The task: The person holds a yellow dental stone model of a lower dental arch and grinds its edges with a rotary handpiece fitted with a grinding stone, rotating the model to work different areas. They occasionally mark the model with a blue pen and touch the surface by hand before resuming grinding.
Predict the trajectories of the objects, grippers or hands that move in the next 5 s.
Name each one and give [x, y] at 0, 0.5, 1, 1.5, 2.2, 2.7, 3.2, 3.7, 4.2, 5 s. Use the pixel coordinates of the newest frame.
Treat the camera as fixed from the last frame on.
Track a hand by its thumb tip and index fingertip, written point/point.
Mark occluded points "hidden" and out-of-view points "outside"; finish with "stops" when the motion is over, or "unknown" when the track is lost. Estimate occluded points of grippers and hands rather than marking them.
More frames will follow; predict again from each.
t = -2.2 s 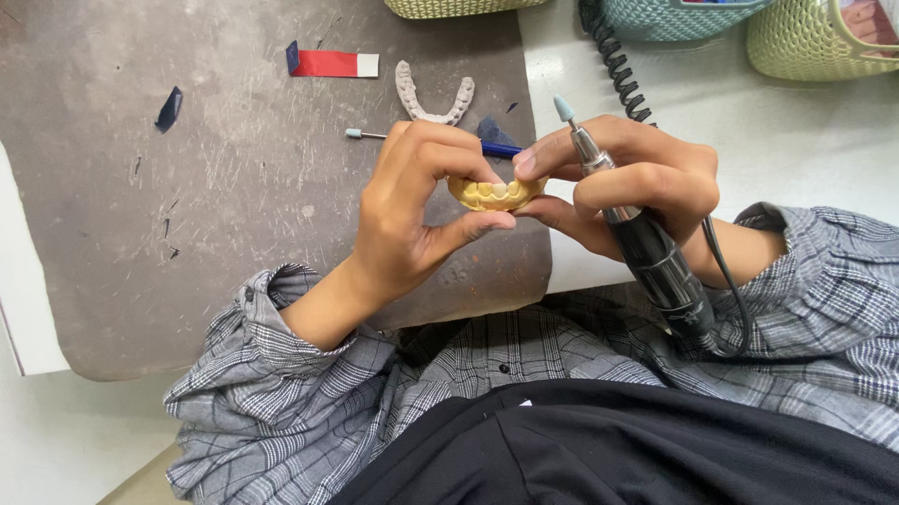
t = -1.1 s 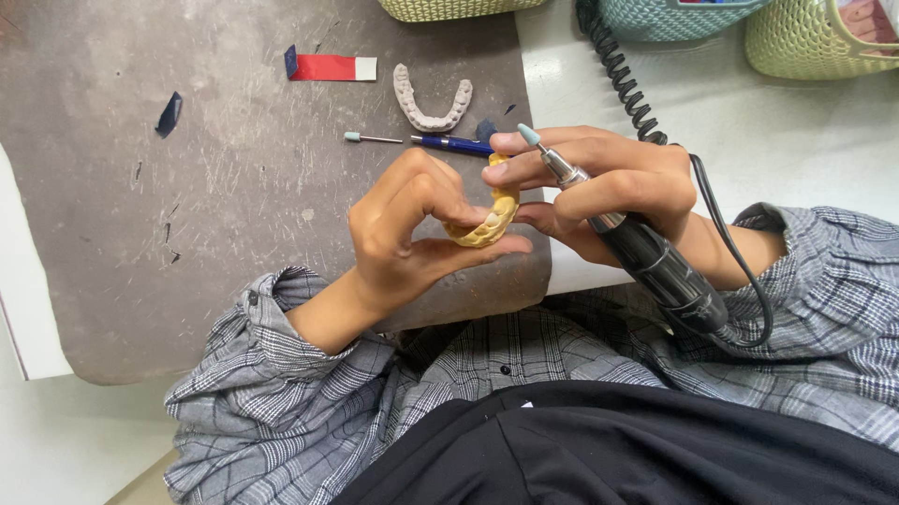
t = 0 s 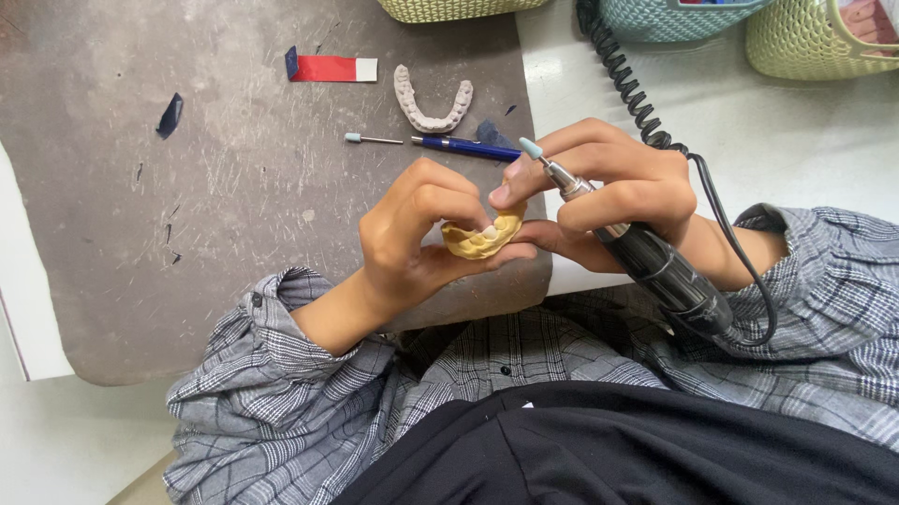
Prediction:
yellow dental stone model: [485, 238] [502, 235] [500, 235] [507, 223] [504, 206] [501, 200] [502, 199] [513, 197] [513, 197] [492, 174]
black rotary handpiece: [646, 258] [646, 269] [643, 269] [640, 265] [639, 269] [637, 271] [638, 270] [637, 278] [631, 280] [604, 209]
blue pen: [490, 150] [490, 150] [490, 150] [490, 150] [490, 150] [490, 150] [490, 150] [490, 150] [490, 150] [555, 161]
small white tooth crown: [490, 233] [509, 232] [506, 234] hidden hidden hidden hidden [516, 225] [509, 222] [494, 202]
left hand: [527, 253]/[479, 213] [526, 271]/[494, 201] [525, 266]/[498, 210] [493, 234]/[486, 208] [503, 241]/[491, 213] [505, 238]/[489, 213] [501, 243]/[500, 218] [513, 231]/[479, 213] [523, 239]/[484, 189] [501, 220]/[445, 175]
right hand: [509, 240]/[556, 217] [532, 265]/[574, 237] [533, 262]/[570, 241] [520, 245]/[566, 232] [523, 225]/[563, 237] [529, 220]/[570, 240] [523, 220]/[568, 236] [536, 205]/[563, 236] [534, 212]/[556, 241] [537, 175]/[546, 140]

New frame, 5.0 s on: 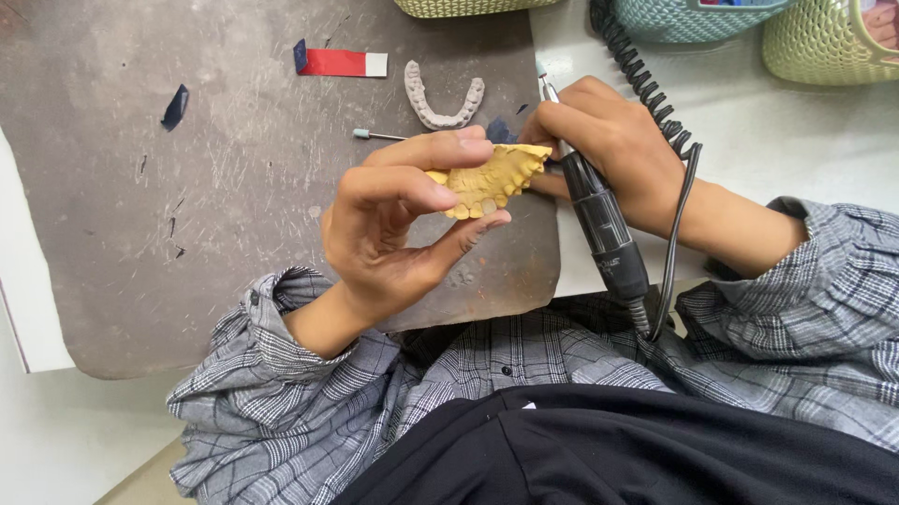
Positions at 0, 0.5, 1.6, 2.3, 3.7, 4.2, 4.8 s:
yellow dental stone model: [486, 178] [460, 146] [537, 248] [526, 233] [514, 201] stops
black rotary handpiece: [598, 213] [746, 161] [693, 177] [685, 185] [750, 212] stops
blue pen: [551, 164] [586, 97] [543, 129] [628, 84] [697, 172] stops
small white tooth crown: [487, 206] [464, 178] hidden [513, 257] [508, 222] stops
left hand: [495, 224]/[438, 179] [475, 192]/[407, 146] [519, 269]/[548, 202] [503, 269]/[530, 186] [508, 227]/[512, 166] stops
right hand: [533, 177]/[543, 142] [601, 90]/[681, 47] [585, 104]/[648, 78] [585, 103]/[643, 92] [607, 205]/[682, 148] [603, 205]/[678, 147] [602, 205]/[673, 143]

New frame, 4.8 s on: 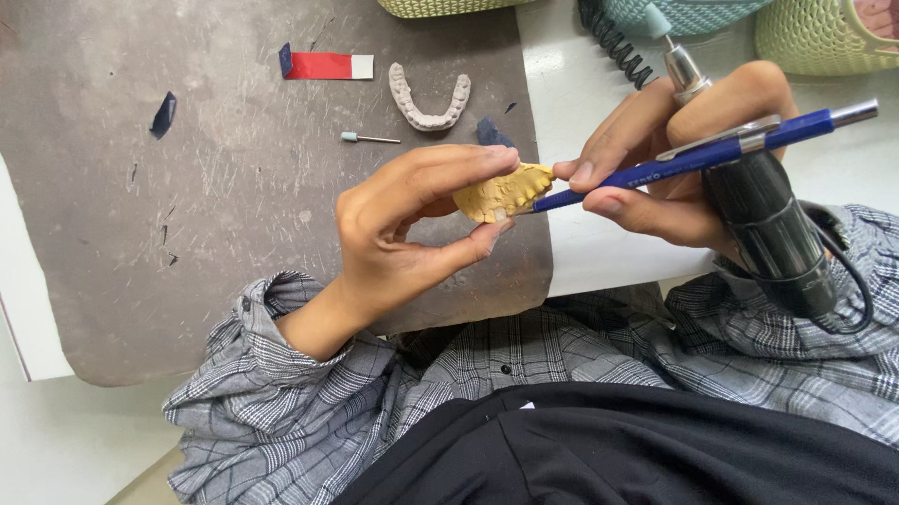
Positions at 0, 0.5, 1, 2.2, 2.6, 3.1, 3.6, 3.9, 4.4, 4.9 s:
yellow dental stone model: [504, 191] [498, 182] [498, 177] [520, 227] [536, 254] [557, 250] [522, 226] [519, 226] [514, 218] [513, 215]
black rotary handpiece: [751, 199] [794, 158] [613, 200] [709, 192] [717, 184] [724, 179] [730, 229] [726, 233] [709, 231] [707, 224]
blue pen: [692, 159] [674, 81] [521, 125] [517, 150] stops
small white tooth crown: [499, 213] [494, 206] hidden [513, 222] [532, 253] [543, 272] hidden hidden hidden hidden
left hand: [502, 223]/[499, 158] [492, 221]/[491, 118] [496, 218]/[488, 116] [508, 268]/[508, 212] [506, 301]/[510, 252] [519, 296]/[526, 266] [505, 269]/[512, 249] [510, 266]/[510, 241] [505, 263]/[496, 233] [499, 252]/[496, 228]
right hand: [601, 195]/[674, 129] [662, 100]/[721, 30] [548, 166]/[559, 141] [565, 220]/[611, 171] [587, 234]/[620, 183] [591, 253]/[633, 194] [579, 263]/[650, 218] [571, 260]/[640, 222] [559, 245]/[626, 206] [555, 241]/[617, 199]

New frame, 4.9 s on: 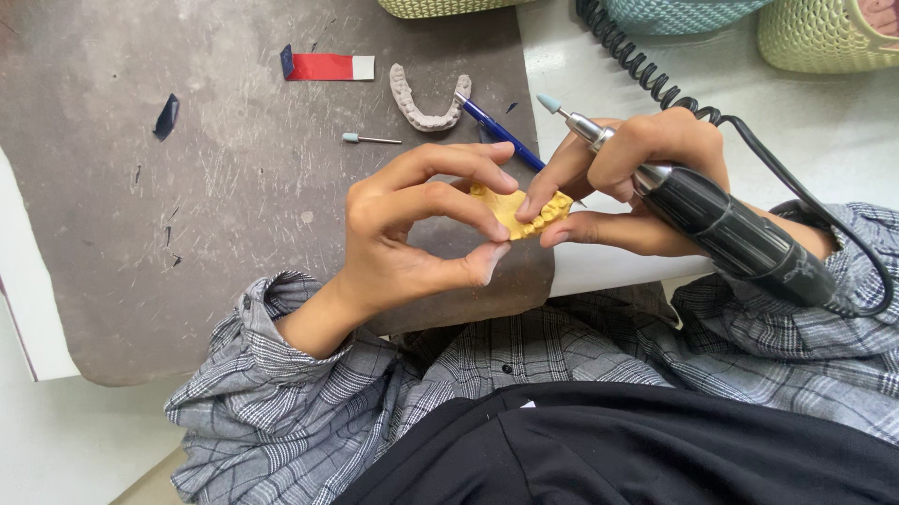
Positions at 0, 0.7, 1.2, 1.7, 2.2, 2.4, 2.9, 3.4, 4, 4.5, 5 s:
yellow dental stone model: [514, 212] [473, 161] [487, 170] stops
black rotary handpiece: [709, 219] [593, 233] [744, 196] [737, 207] [728, 213] [728, 213] [727, 214] [726, 189] [722, 206] stops
small white tooth crown: hidden [492, 221] [496, 203] [503, 206] stops
left hand: [500, 249]/[496, 225] [493, 231]/[479, 222] [495, 218]/[488, 205] [500, 215]/[491, 205] [500, 226]/[490, 207] [501, 229]/[492, 207] [501, 233]/[488, 212] stops
right hand: [556, 238]/[618, 194] [507, 218]/[526, 189] [596, 182]/[573, 179] [559, 213]/[581, 191] [561, 218]/[582, 201] [557, 217]/[577, 199] [557, 220]/[577, 199] [561, 207]/[583, 176] [558, 218]/[578, 194] stops

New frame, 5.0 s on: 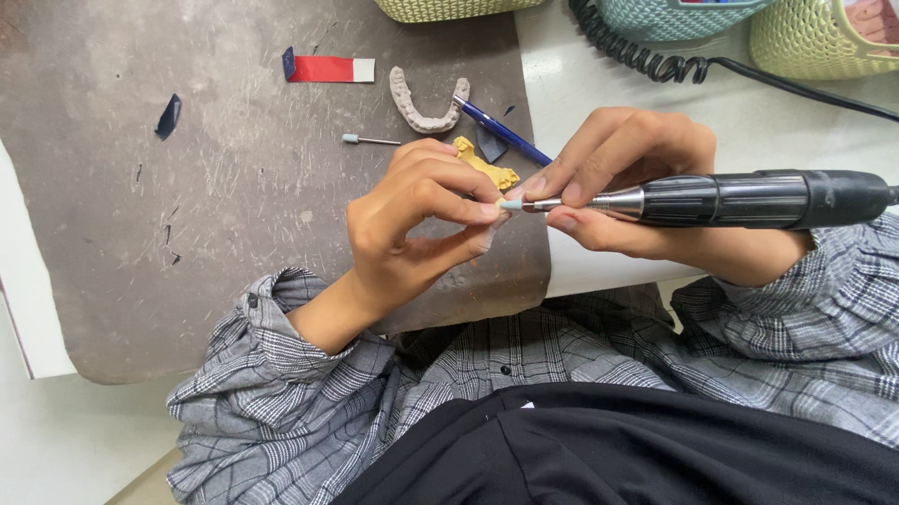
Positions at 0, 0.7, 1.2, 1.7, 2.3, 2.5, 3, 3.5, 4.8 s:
black rotary handpiece: [722, 199] [727, 187] [724, 191] [717, 194] [731, 181] [717, 200] [711, 208] [710, 176] [678, 170]
small white tooth crown: [500, 208] [501, 213] [501, 210] [497, 209] [495, 211] [493, 216] [495, 204] [480, 179] [473, 173]
left hand: [499, 228]/[483, 209] [499, 230]/[489, 218] [497, 228]/[483, 212] [498, 231]/[482, 212] [499, 229]/[478, 212] [496, 229]/[478, 216] [490, 218]/[475, 194] [469, 189]/[467, 173] [462, 192]/[459, 163]
right hand: [556, 219]/[576, 194] [561, 208]/[583, 182] [556, 215]/[576, 194] [555, 217]/[573, 195] [587, 196]/[597, 161] [580, 209]/[586, 171] [581, 219]/[582, 176] [583, 169]/[575, 138] [522, 165]/[571, 142]

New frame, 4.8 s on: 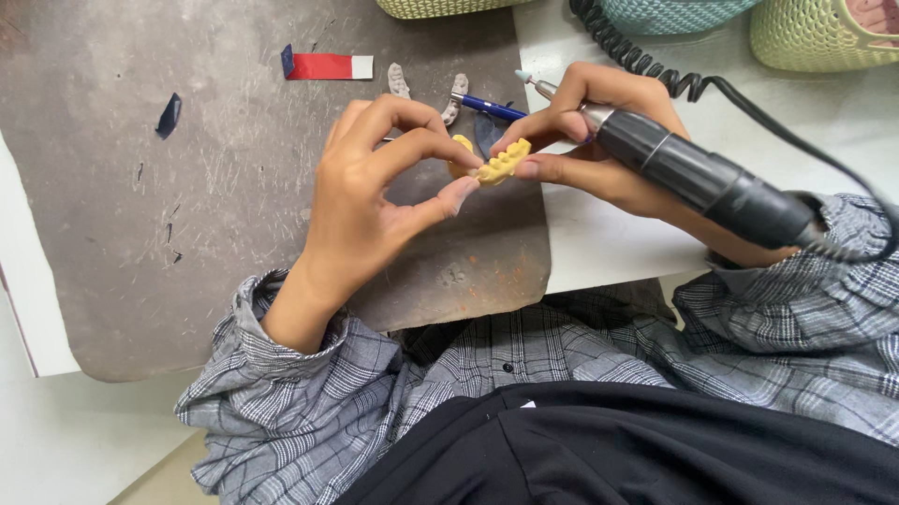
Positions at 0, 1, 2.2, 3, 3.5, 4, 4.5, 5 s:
yellow dental stone model: [493, 164] [501, 158] [500, 211] [505, 227] [501, 231] [492, 245] [485, 249] [484, 261]
black rotary handpiece: [681, 168] [683, 238] [673, 255] [651, 284] [622, 308] [596, 327] [582, 328] [575, 331]
small white tooth crown: [475, 171] [487, 186] [489, 184] [528, 205] [528, 234] [520, 259] [512, 262] [512, 274]
left hand: [465, 191]/[461, 161] [482, 204]/[462, 117] [451, 191]/[537, 172] [495, 282]/[492, 194] [488, 251]/[503, 211] [510, 264]/[528, 229] [501, 266]/[519, 234] [507, 279]/[516, 243]
right hand: [525, 164]/[573, 140] [550, 195]/[619, 176] [540, 255]/[620, 200] [542, 251]/[617, 264] [568, 276]/[604, 293] [555, 293]/[574, 313] [553, 294]/[564, 312] [542, 284]/[559, 311]

